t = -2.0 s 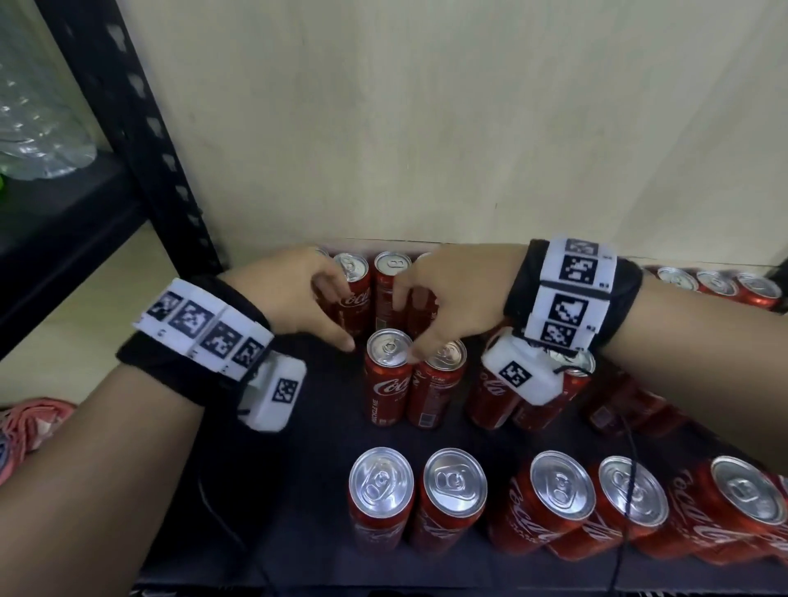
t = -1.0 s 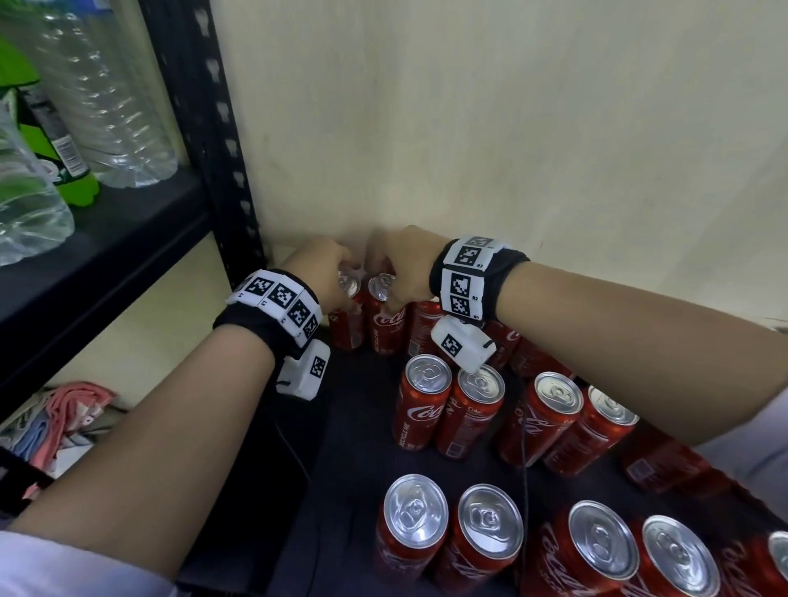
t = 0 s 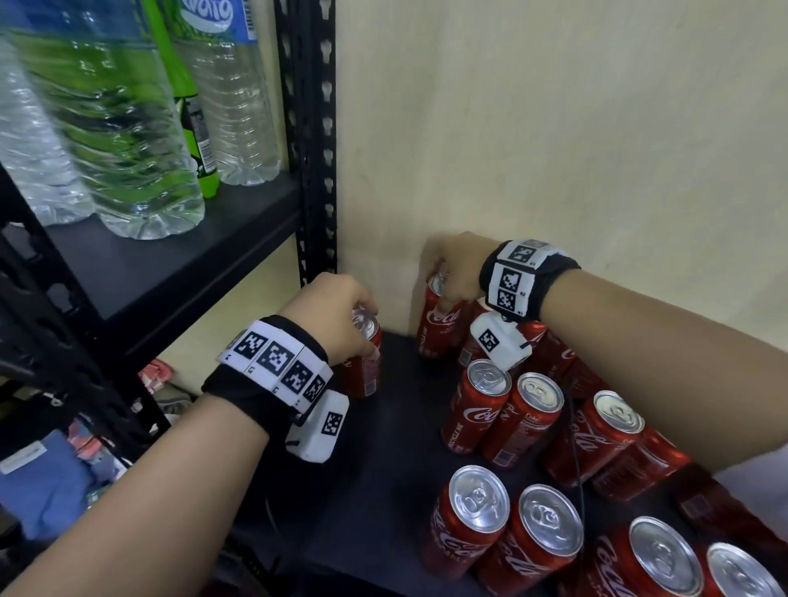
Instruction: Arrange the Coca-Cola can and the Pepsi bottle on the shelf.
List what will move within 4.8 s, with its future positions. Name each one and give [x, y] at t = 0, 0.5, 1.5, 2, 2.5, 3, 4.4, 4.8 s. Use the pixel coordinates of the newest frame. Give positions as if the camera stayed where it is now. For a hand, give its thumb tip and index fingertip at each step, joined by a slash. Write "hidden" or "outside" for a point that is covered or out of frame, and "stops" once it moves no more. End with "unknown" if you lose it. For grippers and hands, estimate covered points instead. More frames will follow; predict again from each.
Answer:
red Coca-Cola can: [363, 357] [352, 373] [357, 376] stops
red Coca-Cola can: [438, 318] [405, 363] [396, 389] [396, 391] [395, 394] [402, 394] stops
left hand: [375, 351]/[374, 308] [371, 373]/[365, 327] [366, 377]/[370, 327] [369, 384]/[368, 327] [366, 392]/[367, 322] [382, 358]/[381, 291] [425, 298]/[409, 242] [508, 271]/[509, 243]
right hand: [438, 312]/[432, 283] [402, 356]/[400, 317] [384, 391]/[388, 344] [384, 395]/[391, 348] [383, 407]/[391, 354] [406, 402]/[403, 357] [426, 321]/[437, 294] [519, 302]/[519, 273]

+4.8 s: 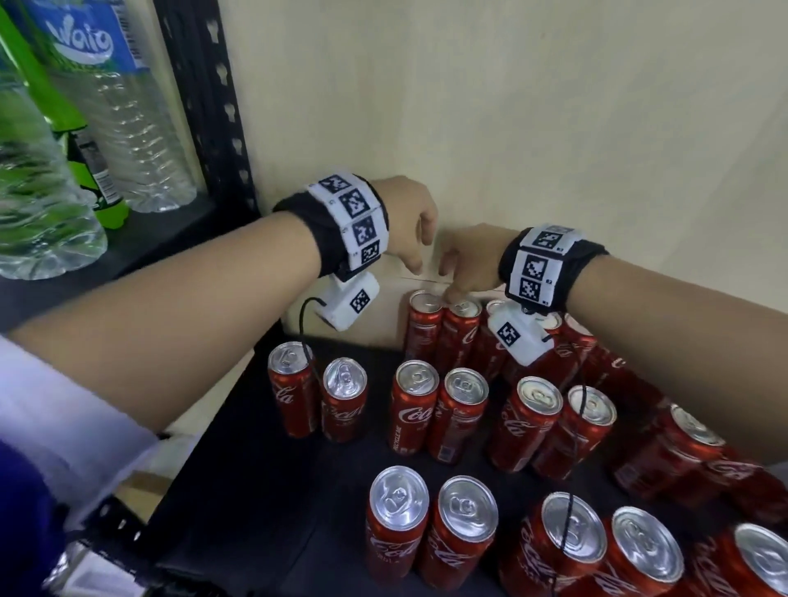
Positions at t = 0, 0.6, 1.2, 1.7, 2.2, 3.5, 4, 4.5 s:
red Coca-Cola can: [422, 325] [425, 328] [411, 315] [347, 305] [325, 319] [322, 316] [326, 326] [326, 326]
red Coca-Cola can: [457, 334] [459, 331] [457, 332] [437, 330] [370, 315] [343, 323] [354, 333] [354, 333]
left hand: [425, 272]/[426, 245] [427, 325]/[442, 299] [411, 306]/[423, 280] [344, 295]/[350, 267] [328, 314]/[327, 285] [314, 308]/[325, 278] [343, 282]/[329, 255] [450, 251]/[429, 238]
right hand: [443, 300]/[444, 273] [460, 326]/[464, 298] [455, 329]/[452, 302] [435, 331]/[438, 305] [374, 314]/[366, 285] [351, 293]/[348, 271] [371, 262]/[395, 243] [512, 254]/[524, 232]

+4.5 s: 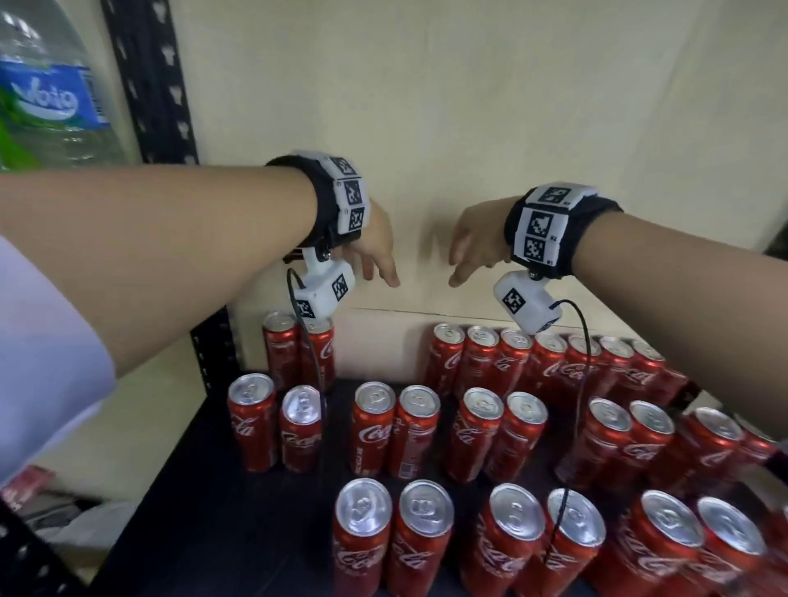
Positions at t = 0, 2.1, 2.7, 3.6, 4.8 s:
red Coca-Cola can: [443, 358] [414, 348] [384, 355] [378, 353] [379, 361]
red Coca-Cola can: [475, 359] [475, 361] [475, 359] [418, 351] [412, 358]
left hand: [398, 280]/[379, 270] [421, 337]/[426, 309] [388, 351]/[392, 323] [380, 354]/[390, 323] [389, 310]/[386, 291]
right hand: [450, 280]/[459, 262] [478, 343]/[468, 324] [482, 368]/[460, 340] [419, 338]/[411, 315] [424, 311]/[441, 296]

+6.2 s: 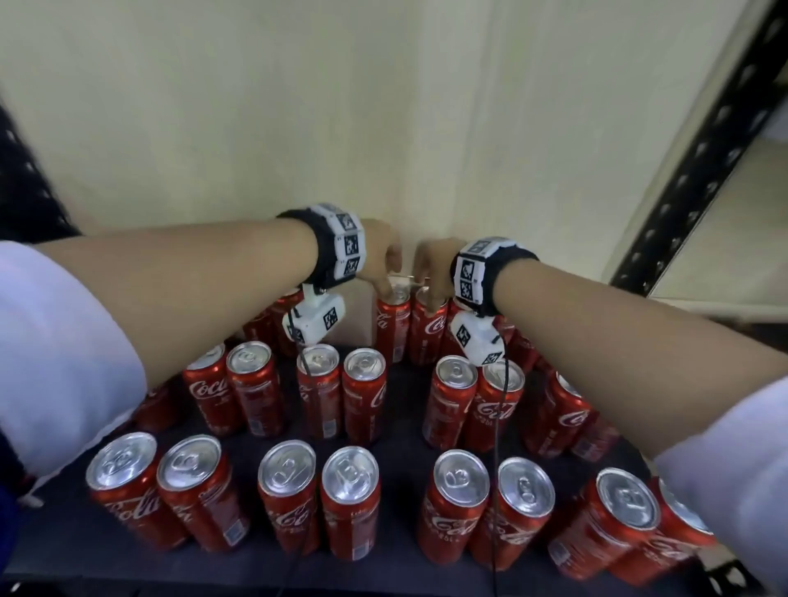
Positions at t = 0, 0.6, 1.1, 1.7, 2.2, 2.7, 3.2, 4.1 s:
red Coca-Cola can: [392, 326] [392, 324] [372, 321] [338, 317] [335, 318] [334, 315] [332, 314] [345, 338]
red Coca-Cola can: [427, 329] [426, 327] [426, 327] [407, 319] [371, 320] [365, 318] [366, 318] [381, 329]
left hand: [392, 297]/[393, 267] [398, 326]/[397, 290] [383, 327]/[385, 303] [342, 310]/[353, 287] [339, 314]/[349, 292] [324, 316]/[352, 282] [326, 308]/[352, 280] [441, 279]/[433, 254]
right hand: [429, 294]/[425, 271] [432, 314]/[421, 290] [422, 312]/[414, 289] [415, 315]/[396, 289] [371, 316]/[367, 287] [369, 317]/[368, 281] [372, 299]/[368, 274] [485, 293]/[478, 265]

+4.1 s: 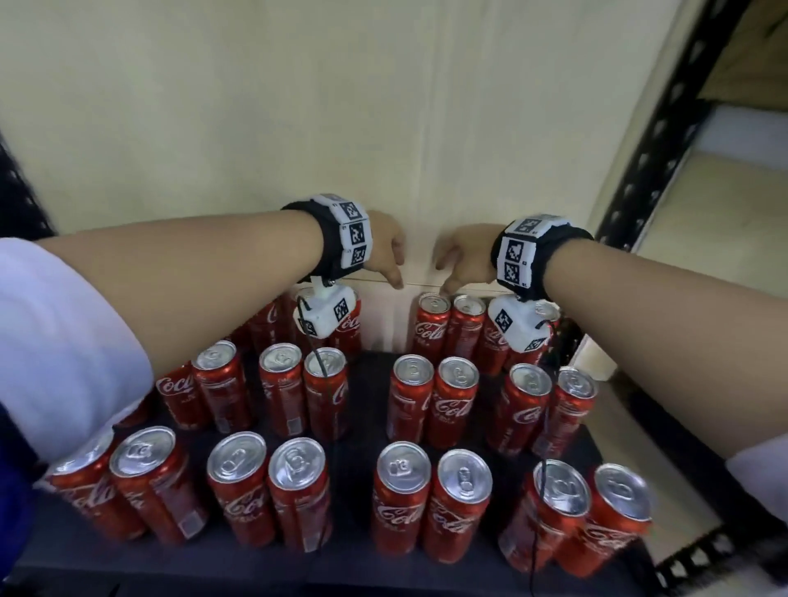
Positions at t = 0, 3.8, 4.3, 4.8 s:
red Coca-Cola can: [494, 342] hidden [510, 337] [507, 335]
red Coca-Cola can: [537, 338] hidden hidden [551, 349]

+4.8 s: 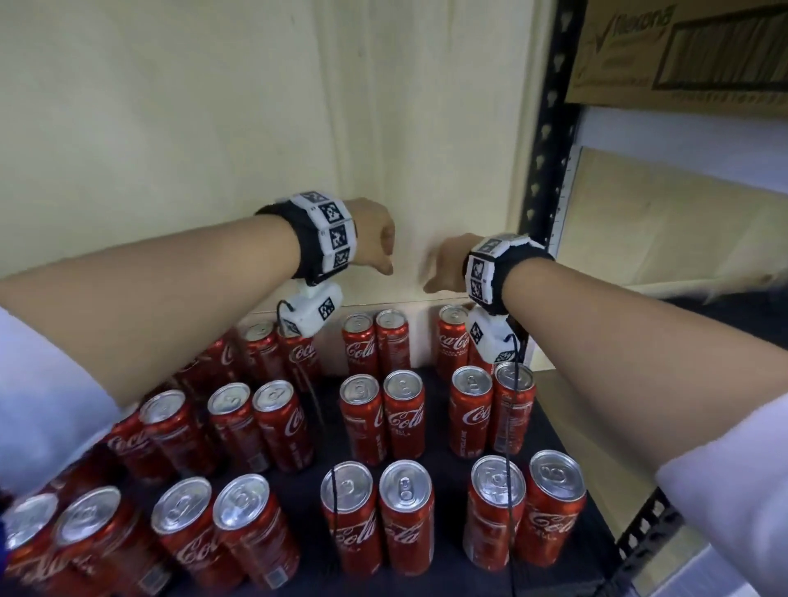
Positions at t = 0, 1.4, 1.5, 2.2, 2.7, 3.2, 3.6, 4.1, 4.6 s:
left hand: [394, 268]/[384, 253] [328, 483]/[319, 395] [333, 499]/[331, 409] outside outside outside outside outside outside
right hand: [431, 283]/[445, 271] [384, 418]/[394, 363] [399, 438]/[414, 377] outside outside outside outside outside outside

